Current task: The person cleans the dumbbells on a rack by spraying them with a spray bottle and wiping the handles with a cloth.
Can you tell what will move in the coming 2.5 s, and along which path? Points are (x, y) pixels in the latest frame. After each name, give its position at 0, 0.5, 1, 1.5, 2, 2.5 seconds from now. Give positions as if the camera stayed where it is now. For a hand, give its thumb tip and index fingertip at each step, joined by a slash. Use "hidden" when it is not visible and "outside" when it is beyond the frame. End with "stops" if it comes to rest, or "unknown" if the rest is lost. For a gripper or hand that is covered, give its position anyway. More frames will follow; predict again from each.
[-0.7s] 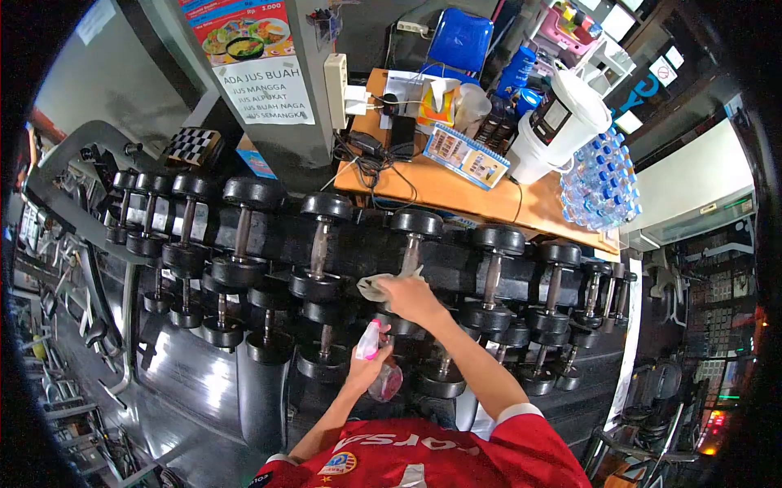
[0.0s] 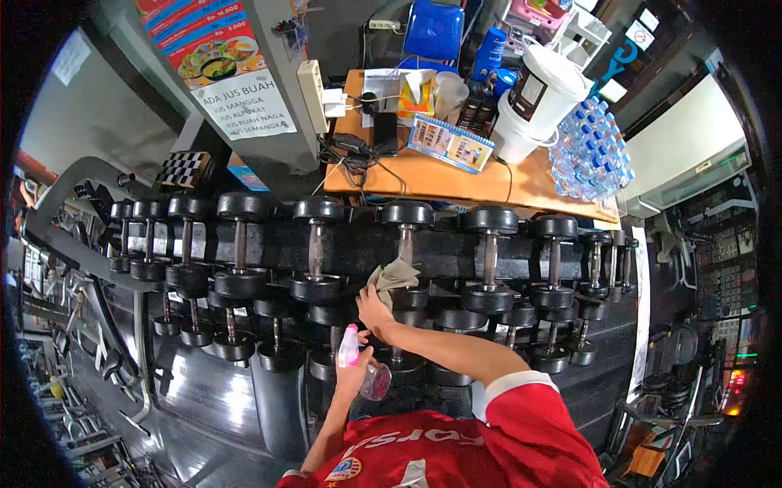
pink and white spray bottle: (364, 366) (353, 374) stops
grey-green cloth: (392, 281) (400, 291) (412, 288) (388, 278) (418, 324) (401, 322)
left hand: (370, 350)/(364, 341) (359, 356)/(353, 345) (356, 359)/(351, 349) (362, 363)/(357, 351) (364, 360)/(360, 349) (359, 365)/(355, 353)
right hand: (368, 315)/(366, 306) (417, 322)/(404, 316) (410, 312)/(404, 297) (373, 317)/(368, 311) (423, 332)/(425, 319) (418, 322)/(416, 312)

